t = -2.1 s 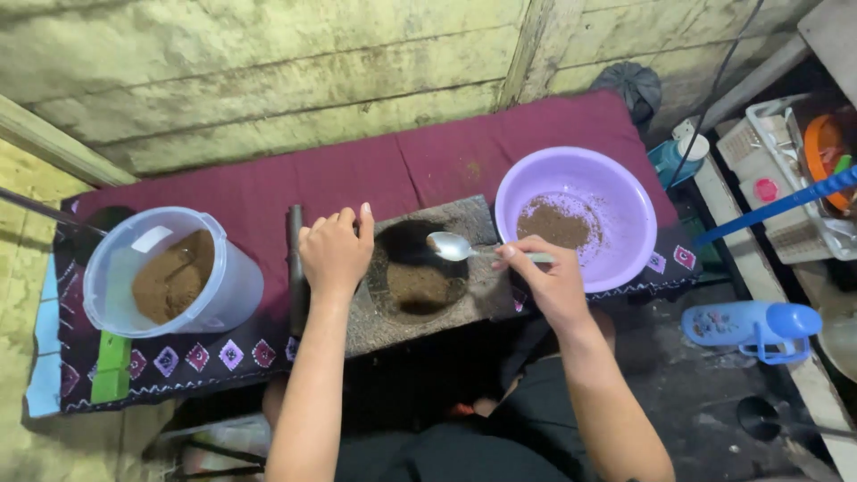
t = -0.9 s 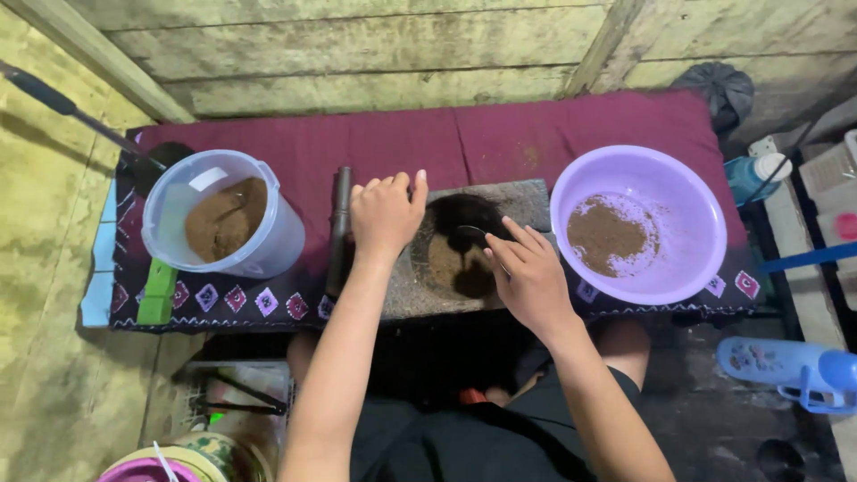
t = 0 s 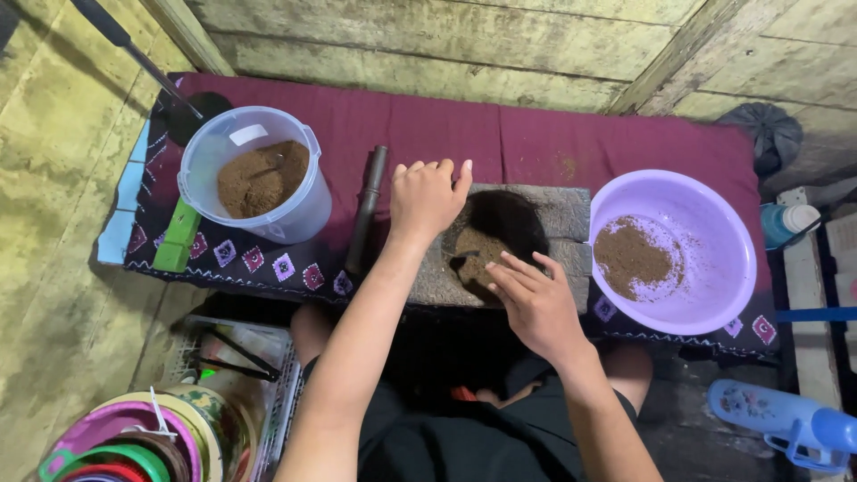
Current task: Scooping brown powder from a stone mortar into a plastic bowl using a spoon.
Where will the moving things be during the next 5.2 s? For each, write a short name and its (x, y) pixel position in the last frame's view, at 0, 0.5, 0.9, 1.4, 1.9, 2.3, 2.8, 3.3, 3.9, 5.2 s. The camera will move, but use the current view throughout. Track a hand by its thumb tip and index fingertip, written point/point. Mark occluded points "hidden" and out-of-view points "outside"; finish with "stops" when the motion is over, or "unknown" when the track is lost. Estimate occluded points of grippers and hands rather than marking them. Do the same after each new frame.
metal spoon: (482, 262) (521, 233) (531, 267) (523, 253) (526, 266) (532, 261) (533, 268) (522, 271) (507, 260) (724, 261)
right hand: (491, 286)/(487, 274) (532, 260)/(527, 243) (536, 279)/(533, 270) (527, 259)/(523, 250) (531, 268)/(529, 273) (537, 252)/(535, 261) (534, 260)/(531, 267) (524, 259)/(522, 265) (510, 248)/(506, 256) (734, 261)/(729, 263)

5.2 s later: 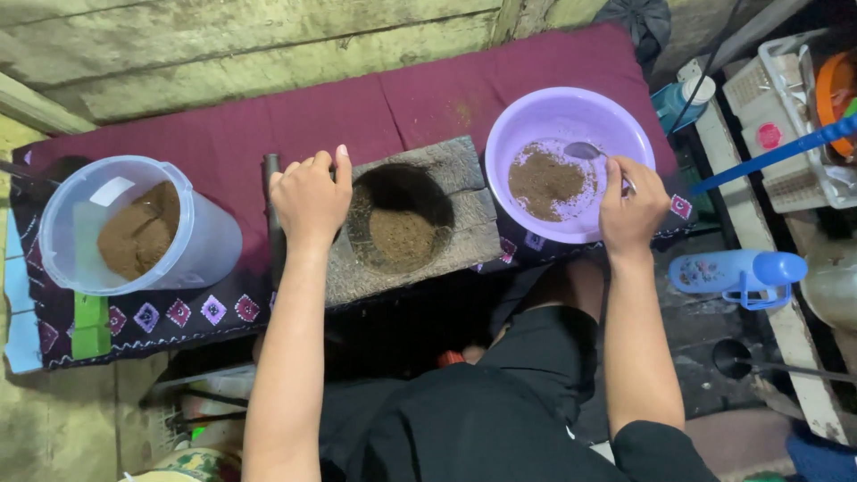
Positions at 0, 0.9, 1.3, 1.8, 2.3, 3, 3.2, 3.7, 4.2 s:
metal spoon: (605, 161) (412, 209) (418, 218) (424, 227) stops
right hand: (612, 157)/(610, 160) (404, 191)/(397, 194) (410, 193)/(409, 194) (421, 202)/(410, 200) (422, 216)/(422, 217) (423, 214)/(415, 217) (424, 222)/(419, 227) (421, 221)/(418, 219) (409, 224)/(411, 222)

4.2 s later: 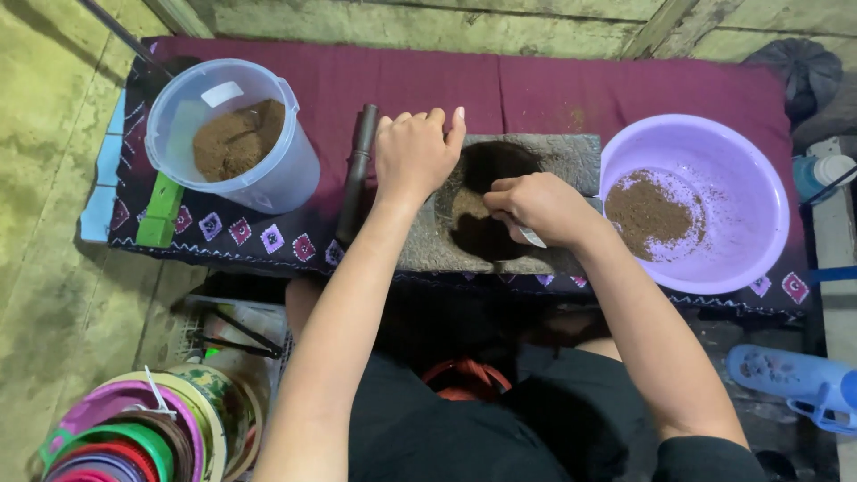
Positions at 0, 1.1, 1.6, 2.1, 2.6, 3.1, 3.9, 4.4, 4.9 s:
metal spoon: (520, 228) (509, 223) (511, 223) (517, 229) (515, 225) (504, 212) (508, 179) (517, 177) (518, 178)
right hand: (500, 215)/(503, 213) (481, 210)/(475, 219) (502, 222)/(489, 227) (512, 220)/(493, 224) (494, 223)/(485, 228) (483, 211)/(476, 212) (505, 176)/(502, 171) (519, 172)/(517, 169) (518, 175)/(516, 173)

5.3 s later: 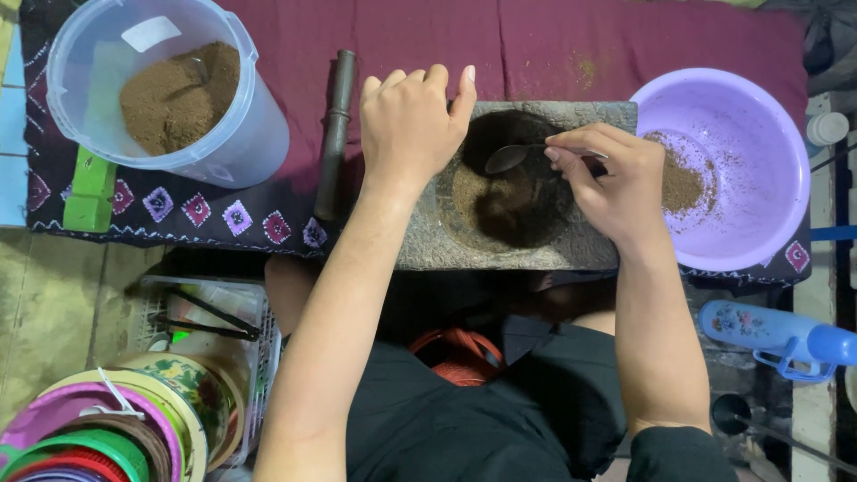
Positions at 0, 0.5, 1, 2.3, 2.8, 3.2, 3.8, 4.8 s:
metal spoon: (541, 151) (540, 161) (538, 164) (547, 176) (546, 177) (541, 179) (522, 185) (523, 173)
right hand: (549, 146)/(547, 146) (552, 152)/(546, 156) (548, 153)/(547, 157) (558, 156)/(555, 166) (555, 158)/(552, 166) (552, 161)/(550, 172) (527, 168)/(532, 170) (532, 149)/(538, 149)

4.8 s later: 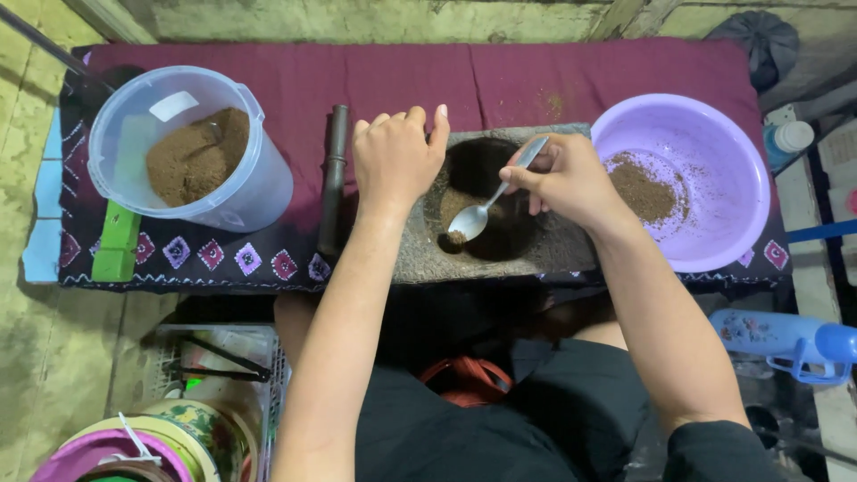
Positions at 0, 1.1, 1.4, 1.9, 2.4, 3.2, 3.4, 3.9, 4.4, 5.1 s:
metal spoon: (497, 194) (732, 145) (539, 202) (480, 238) (492, 243) (525, 219) (531, 227) (521, 226) (506, 234) (525, 214)
right hand: (501, 173)/(507, 173) (750, 148)/(752, 156) (544, 208)/(536, 201) (490, 248)/(485, 247) (512, 251)/(500, 255) (540, 234)/(532, 233) (544, 233)/(540, 237) (539, 223)/(533, 223) (519, 228)/(510, 239) (540, 217)/(531, 215)

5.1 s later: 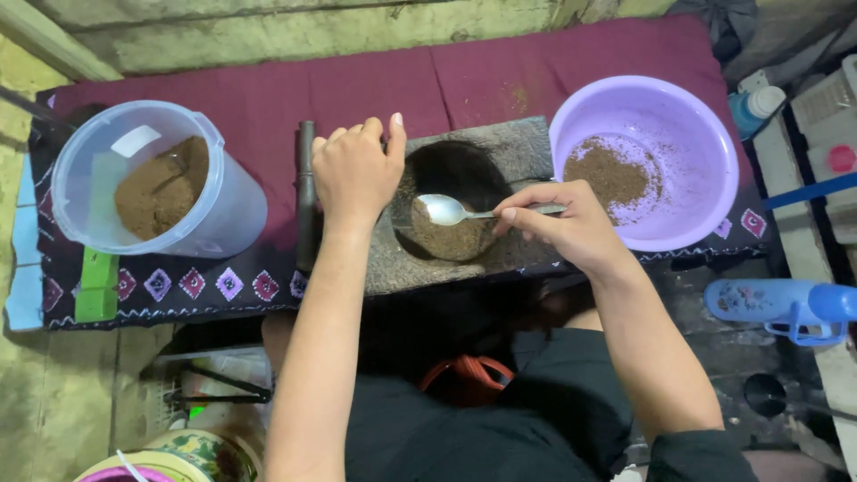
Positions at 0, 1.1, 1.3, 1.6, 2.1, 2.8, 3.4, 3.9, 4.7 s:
metal spoon: (487, 213) (665, 129) (613, 157) (495, 192) (474, 196) (482, 236) (460, 221) (468, 219) (463, 197)
right hand: (502, 214)/(493, 213) (670, 152)/(668, 136) (631, 175)/(621, 156) (502, 200)/(492, 192) (484, 206)/(474, 209) (485, 222)/(474, 239) (487, 232)/(465, 235) (493, 235)/(472, 235) (486, 214)/(466, 208)

